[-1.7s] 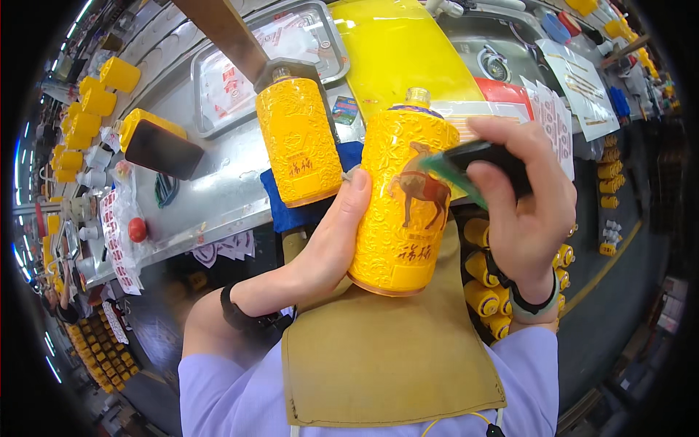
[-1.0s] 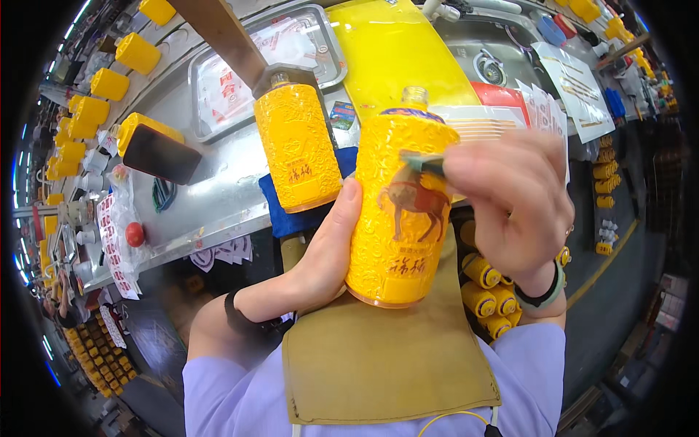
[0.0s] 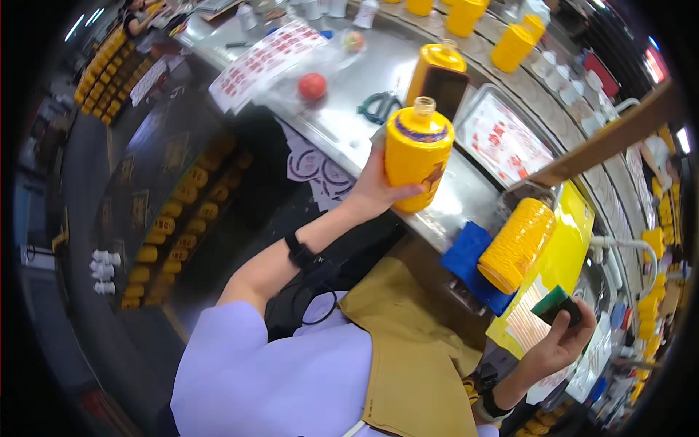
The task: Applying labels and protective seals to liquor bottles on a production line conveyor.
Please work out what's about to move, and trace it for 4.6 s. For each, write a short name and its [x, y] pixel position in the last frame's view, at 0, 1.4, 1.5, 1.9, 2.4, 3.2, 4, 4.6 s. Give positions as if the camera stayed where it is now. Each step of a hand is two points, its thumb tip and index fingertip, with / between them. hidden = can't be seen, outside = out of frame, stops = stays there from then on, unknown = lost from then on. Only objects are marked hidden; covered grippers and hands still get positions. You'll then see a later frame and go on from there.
yellow bottle with horse decal: [416, 156] [412, 138] stops
green and black squeegee: [557, 307] [453, 219] [456, 218] [451, 221] [456, 218] [453, 218] hidden hidden
left hand: [425, 187]/[399, 125] [369, 182]/[359, 174] [368, 175]/[354, 169] [365, 165]/[351, 161] [357, 115]/[352, 124] [358, 112]/[352, 121] [355, 112]/[343, 111] [339, 123]/[329, 125]
right hand: [566, 313]/[578, 302] [442, 219]/[451, 211] [445, 219]/[454, 211] [439, 219]/[449, 212] [446, 221]/[454, 213] [442, 220]/[453, 213] [438, 234]/[444, 226] [428, 255]/[440, 238]

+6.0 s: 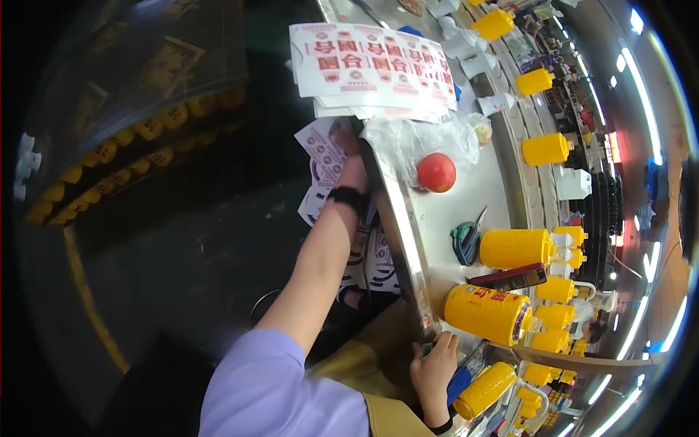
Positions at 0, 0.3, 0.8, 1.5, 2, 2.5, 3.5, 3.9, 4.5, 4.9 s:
green and black squeegee: [427, 349] [422, 341] [465, 428] [469, 430] [477, 423] [476, 420] [472, 410] stops
horse decal sheets: hidden [279, 142] [508, 375] [488, 420] [500, 413] [474, 395] [506, 410] stops
left hand: [341, 121]/[331, 121] [284, 199]/[274, 191] [360, 371]/[386, 358] [497, 365]/[504, 345] [485, 366]/[489, 349] [489, 365]/[484, 351] [477, 399]/[486, 362] stops
right hand: [415, 348]/[435, 342] [413, 342]/[434, 337] [463, 427]/[470, 412] [481, 428]/[478, 427] [493, 413]/[488, 406] [465, 412]/[467, 408] [470, 401]/[474, 396] stops

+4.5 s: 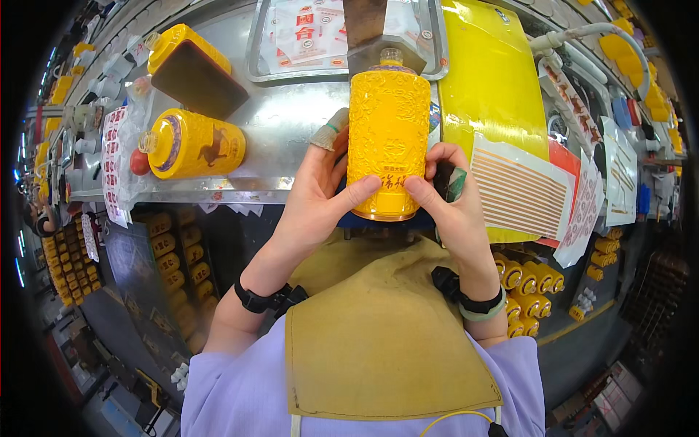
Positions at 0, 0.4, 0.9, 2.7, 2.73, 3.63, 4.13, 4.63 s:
green and black squeegee: [451, 181] [452, 182] [456, 181] [393, 164] [412, 165] [459, 163] [412, 121] [413, 134]
right hand: [405, 183]/[424, 160] [403, 183]/[426, 159] [409, 181]/[427, 160] [424, 187]/[407, 172] [420, 204]/[404, 194] [470, 152]/[468, 129] [429, 135]/[422, 108] [425, 148]/[419, 125]

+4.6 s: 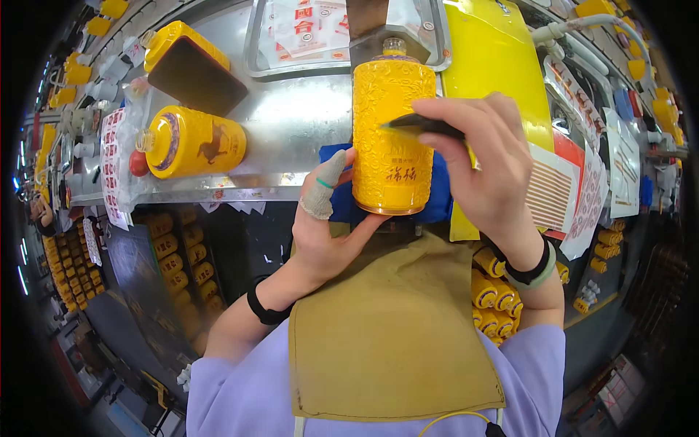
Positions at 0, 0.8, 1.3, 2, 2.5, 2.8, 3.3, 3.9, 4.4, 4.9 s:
green and black squeegee: [421, 126] [397, 106] [439, 209] [494, 132] [372, 133] [393, 192] [489, 98] [450, 125] [417, 149] [424, 143]
left hand: [383, 214]/[349, 153] [295, 259]/[311, 131] [286, 159]/[332, 101] [382, 201]/[329, 124] [374, 206]/[339, 136] [380, 224]/[332, 124] [398, 179]/[390, 84] [302, 67]/[347, 64] [322, 112]/[360, 104] [311, 98]/[365, 102]
right hand: [433, 139]/[426, 115] [419, 121]/[408, 91] [395, 206]/[445, 182] [506, 143]/[507, 107] [399, 137]/[384, 101] [409, 203]/[386, 205] [493, 107]/[505, 75] [417, 90]/[392, 55] [434, 180]/[417, 188] [440, 181]/[422, 179]

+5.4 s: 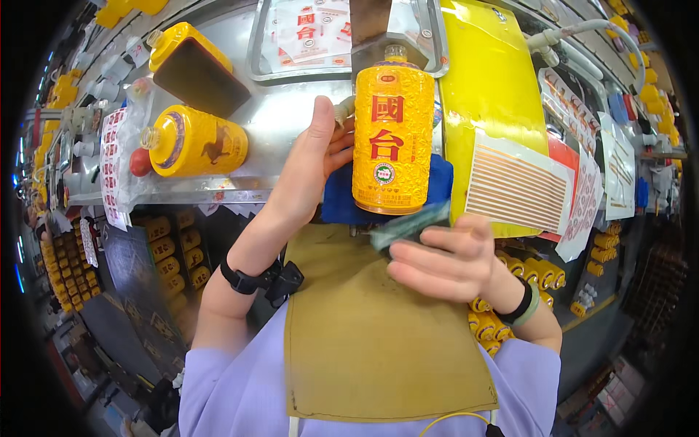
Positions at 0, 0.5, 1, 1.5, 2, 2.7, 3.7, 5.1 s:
yellow bottle with red characters: [392, 138] [407, 176] [98, 111] [144, 89] [130, 90] stops
plain yellow embossed bottle: hidden outside outside outside outside hidden [428, 275] [401, 136]
green and black squeegee: [408, 229] [528, 217] [499, 170] [485, 152] outside hidden [554, 163] [483, 150]
left hand: [311, 93]/[361, 105] [418, 161]/[425, 142] [109, 95]/[90, 103] [158, 75]/[134, 90] [101, 238]/[77, 221] [296, 157]/[283, 135] [456, 240]/[449, 99] [393, 135]/[355, 85]
right hand: [414, 259]/[398, 259] [540, 241]/[567, 232] [507, 182]/[528, 177] [499, 159]/[498, 139] outside outside [486, 224]/[509, 121] [466, 142]/[466, 123]

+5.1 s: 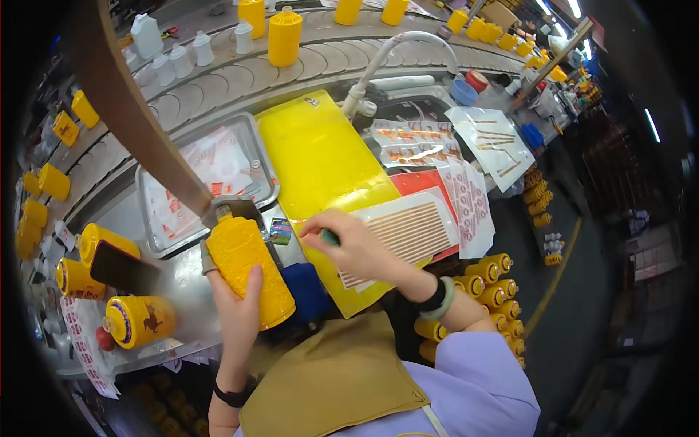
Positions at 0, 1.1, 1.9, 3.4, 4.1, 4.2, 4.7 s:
plain yellow embossed bottle: [250, 271] [249, 276] [250, 272] [234, 269] [232, 266] [230, 265] [215, 261]
green and black squeegee: [329, 237] hidden [435, 122] [333, 195] [329, 192] [315, 195] [276, 199]
purple curved decal strip: hidden hidden hidden [301, 186] [300, 183] [290, 187] [251, 196]
left hand: [254, 268]/[216, 241] [254, 283]/[210, 256] [262, 285]/[222, 259] [269, 255]/[214, 230] [279, 259]/[224, 232] [280, 263]/[223, 231] [277, 262]/[211, 233]
right hand: [310, 241]/[306, 225] [422, 119]/[430, 115] [426, 106]/[427, 112] [303, 184]/[307, 150] [301, 190]/[301, 144] [290, 198]/[287, 150] [249, 208]/[246, 161]

